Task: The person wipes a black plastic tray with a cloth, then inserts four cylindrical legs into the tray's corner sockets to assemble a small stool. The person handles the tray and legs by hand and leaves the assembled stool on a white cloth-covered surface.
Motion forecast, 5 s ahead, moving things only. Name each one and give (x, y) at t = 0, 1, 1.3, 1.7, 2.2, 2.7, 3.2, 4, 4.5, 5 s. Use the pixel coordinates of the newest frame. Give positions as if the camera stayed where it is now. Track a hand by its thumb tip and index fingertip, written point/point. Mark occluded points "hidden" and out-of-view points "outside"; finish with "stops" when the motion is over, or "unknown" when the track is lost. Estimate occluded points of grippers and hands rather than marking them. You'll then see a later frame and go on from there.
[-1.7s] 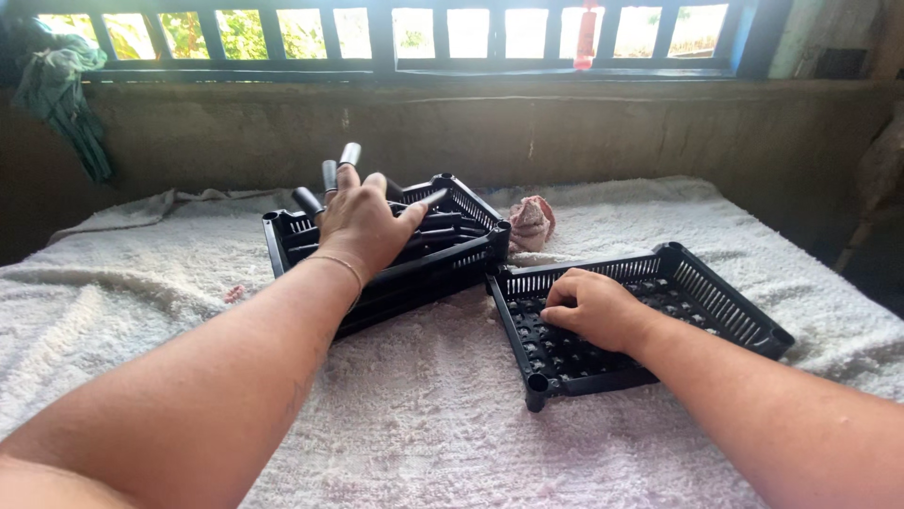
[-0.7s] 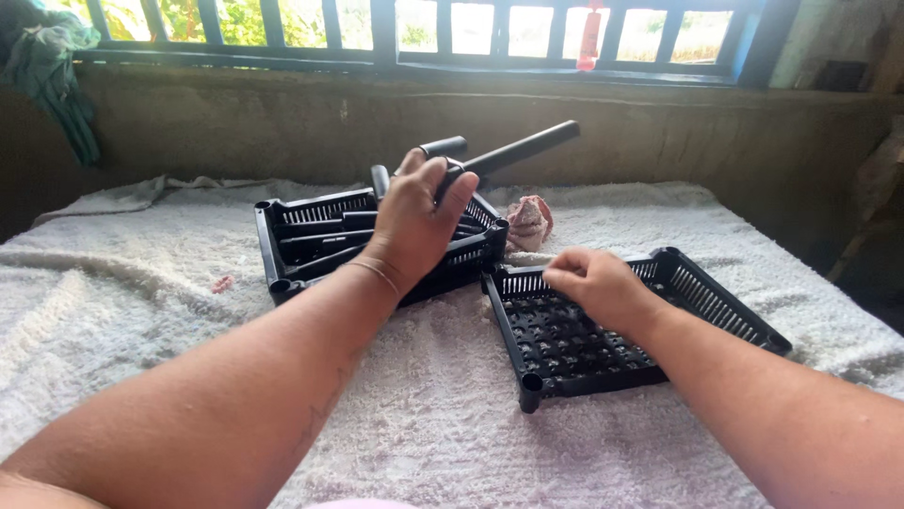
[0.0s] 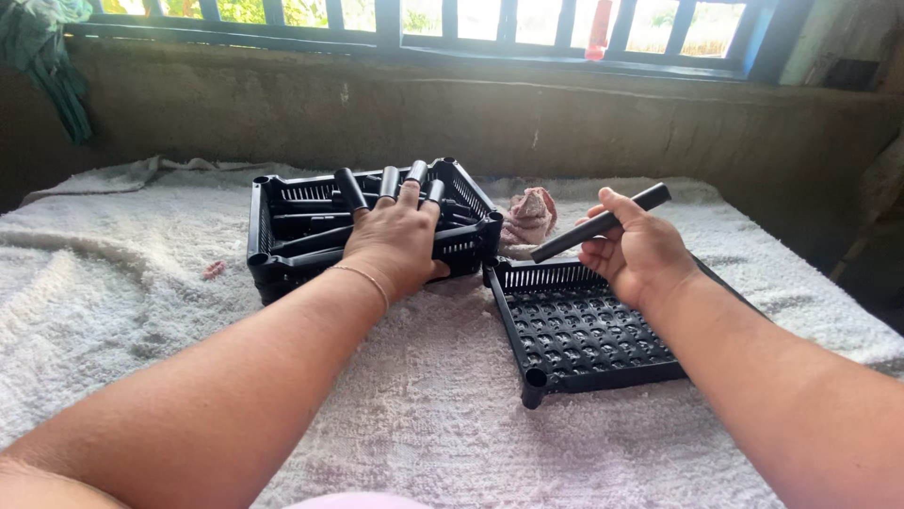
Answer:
black perforated plastic tray: (614, 322) (614, 322) (614, 322) (614, 322) (635, 334) stops
black cylindrical plastic leg: (600, 223) (511, 216) (503, 219) (495, 214) (491, 221) stops
left hand: (446, 273)/(430, 210) (470, 254)/(426, 200) (497, 212)/(454, 160) (527, 178)/(494, 177) (513, 188)/(494, 193) (523, 196)/(506, 204) (524, 170)/(504, 205) (522, 191)/(515, 206) (544, 157)/(539, 193) (512, 153)/(514, 177)
right hand: (607, 193)/(598, 211) (493, 204)/(504, 220) (481, 209)/(492, 221) (489, 256)/(507, 236) (524, 300)/(526, 270) (526, 292)/(519, 266) stops

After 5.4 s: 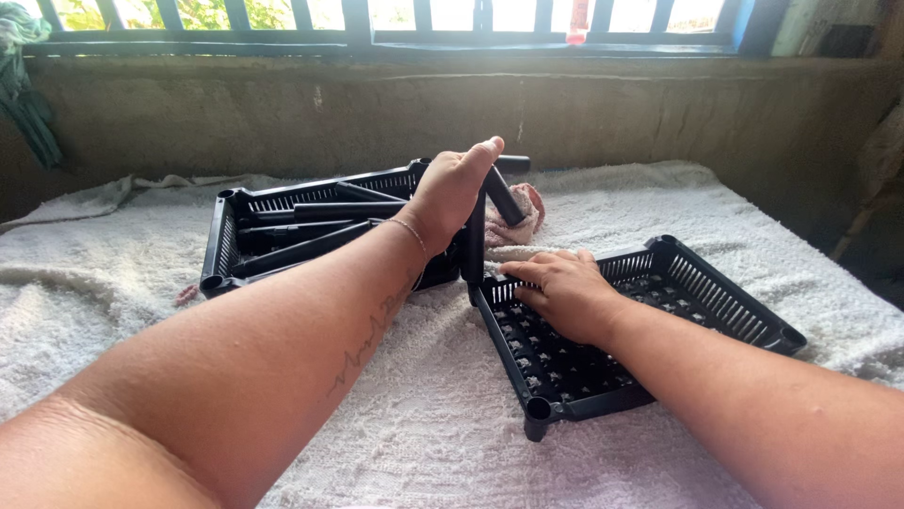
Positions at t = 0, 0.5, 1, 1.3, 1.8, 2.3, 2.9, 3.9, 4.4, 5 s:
black perforated plastic tray: (629, 328) (627, 327) (629, 328) (628, 328) (629, 329) (607, 326) (607, 326) (601, 330) (557, 357) (557, 357)
left hand: (494, 140)/(496, 188) (510, 170)/(508, 182) (491, 177)/(487, 196) (507, 188)/(515, 193) (488, 175)/(478, 157) (463, 158)/(436, 147) (493, 274)/(435, 221) (506, 299)/(441, 228) (441, 213)/(408, 162) (319, 209)/(318, 180)
right hand: (515, 291)/(502, 270) (515, 294)/(502, 270) (513, 294)/(501, 270) (514, 295)/(502, 272) (514, 298)/(502, 270) (514, 193)/(504, 180) (460, 166)/(488, 177) (441, 180)/(485, 186) (453, 130)/(478, 110) (351, 243)/(333, 213)

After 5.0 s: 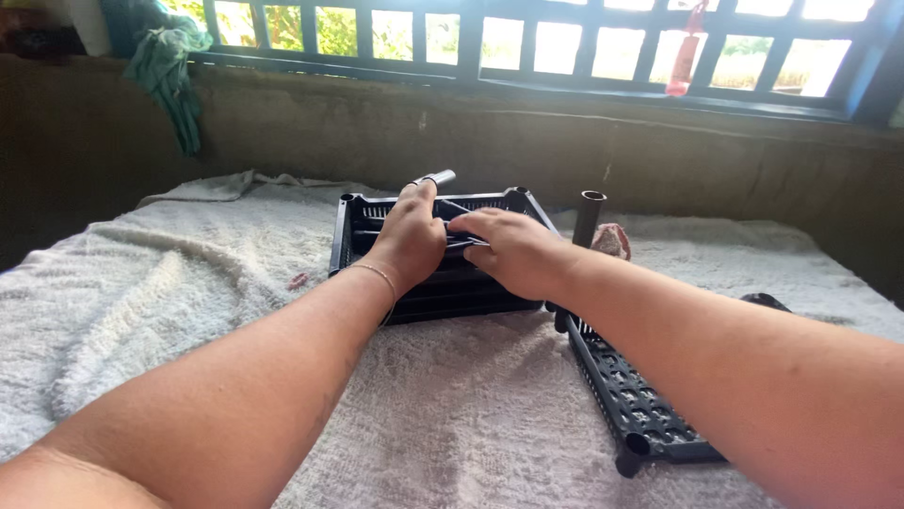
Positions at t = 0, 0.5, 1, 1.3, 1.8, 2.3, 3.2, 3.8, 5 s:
black perforated plastic tray: (657, 396) (657, 396) (657, 396) (703, 377) (635, 398) (599, 367) stops
black cylindrical plastic leg: (582, 243) (582, 243) (582, 243) (571, 245) (522, 240) (494, 224) (490, 231) (489, 230) (497, 227)
black cylindrical plastic leg: hidden (455, 236) (712, 184) (775, 253) (776, 255) (757, 249) (734, 250) (727, 254) (722, 261)
left hand: (431, 217)/(433, 191) (451, 192)/(437, 185) (602, 221)/(555, 190) (605, 209)/(598, 217) (550, 205)/(558, 199) (512, 194)/(527, 180) (510, 206)/(522, 200) (509, 208)/(519, 199) (526, 164)/(533, 181)
right hand: (463, 252)/(450, 223) (461, 245)/(465, 229) (768, 99)/(757, 124) (816, 162)/(801, 183) (841, 143)/(803, 190) (810, 146)/(784, 186) (761, 153)/(753, 192) (723, 180)/(742, 202) (736, 180)/(737, 202)

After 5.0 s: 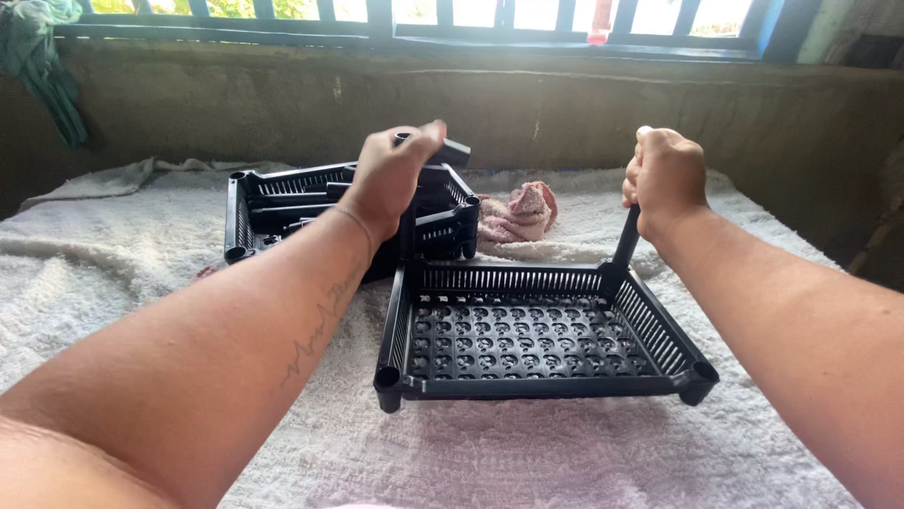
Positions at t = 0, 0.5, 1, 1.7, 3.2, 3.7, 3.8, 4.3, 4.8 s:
black cylindrical plastic leg: (633, 215) (640, 211) (633, 217) (633, 221) (659, 208) stops
black cylindrical plastic leg: hidden hidden hidden hidden (380, 198) (437, 107) (469, 100) (560, 200) (560, 256)
left hand: (436, 132)/(446, 150) (393, 140)/(408, 139) (416, 152)/(441, 148) (421, 143)/(445, 130) (353, 214)/(356, 191) (394, 103)/(389, 94) (431, 95)/(427, 90) (380, 145)/(392, 139) (401, 279)/(399, 203)
right hand: (643, 133)/(645, 154) (650, 125)/(651, 157) (633, 131)/(639, 159) (637, 129)/(633, 161) (516, 188)/(518, 189) (501, 153)/(506, 88) (502, 146)/(508, 68) (544, 224)/(559, 221) (552, 277)/(559, 265)

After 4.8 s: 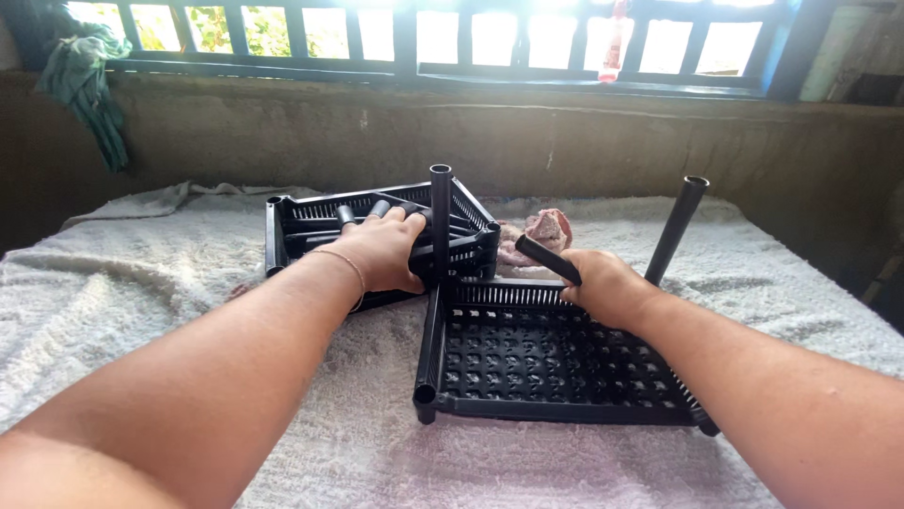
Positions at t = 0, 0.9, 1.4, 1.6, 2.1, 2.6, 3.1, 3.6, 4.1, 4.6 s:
black perforated plastic tray: (558, 356) (557, 348) (549, 349) (544, 349) (551, 348) (556, 351) (597, 310) (624, 283) (636, 262) (615, 275)
black cylindrical plastic leg: (439, 225) (448, 218) (443, 211) (440, 203) (461, 196) (488, 187) (524, 176) stops
black cylindrical plastic leg: (572, 274) (544, 229) (457, 281) (446, 291) (448, 261) (432, 279) (452, 249) (453, 157) (456, 158) (478, 217)
left hand: (420, 292)/(420, 221) (464, 187)/(468, 187) (463, 190)/(458, 193) (463, 194)/(456, 195) (492, 182)/(469, 160) (460, 222)/(486, 199) (469, 174)/(499, 148) (443, 71)/(450, 59) (452, 52)/(446, 61) (493, 133)/(523, 116)
right hand: (564, 294)/(571, 283) (529, 222)/(534, 243) (445, 285)/(449, 287) (433, 298)/(440, 300) (434, 278)/(450, 280) (444, 352)/(468, 331) (534, 360)/(526, 337) (568, 278)/(527, 234) (584, 269)/(554, 252) (557, 327)/(535, 293)

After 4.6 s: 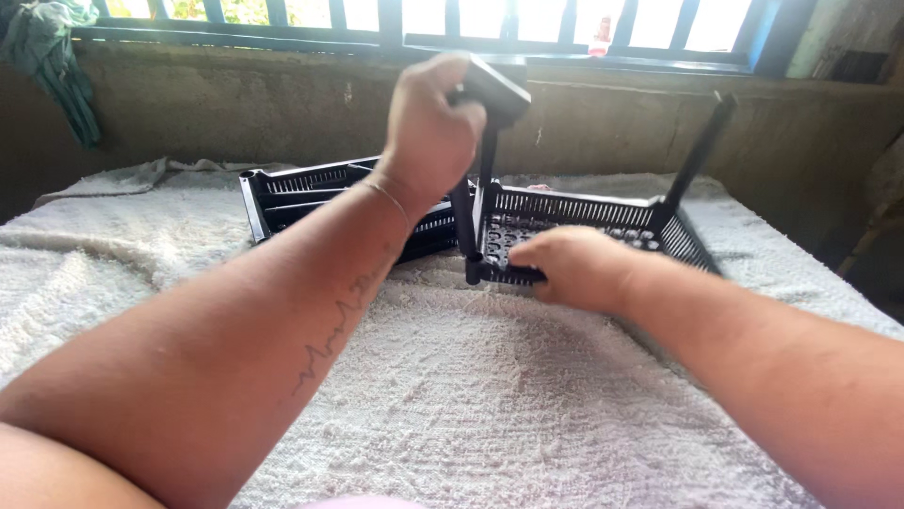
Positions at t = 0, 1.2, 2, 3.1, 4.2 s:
black perforated plastic tray: (593, 247) (612, 286) stops
black cylindrical plastic leg: (460, 191) (499, 237) (497, 248) (494, 245) (488, 247)
left hand: (473, 105)/(502, 88) (525, 176)/(551, 160) (525, 188)/(550, 177) (560, 88)/(547, 84) (591, 181)/(569, 130)
right hand: (538, 297)/(517, 266) (555, 332)/(522, 295) (558, 335)/(513, 304) (520, 341)/(523, 307) (516, 339)/(503, 306)

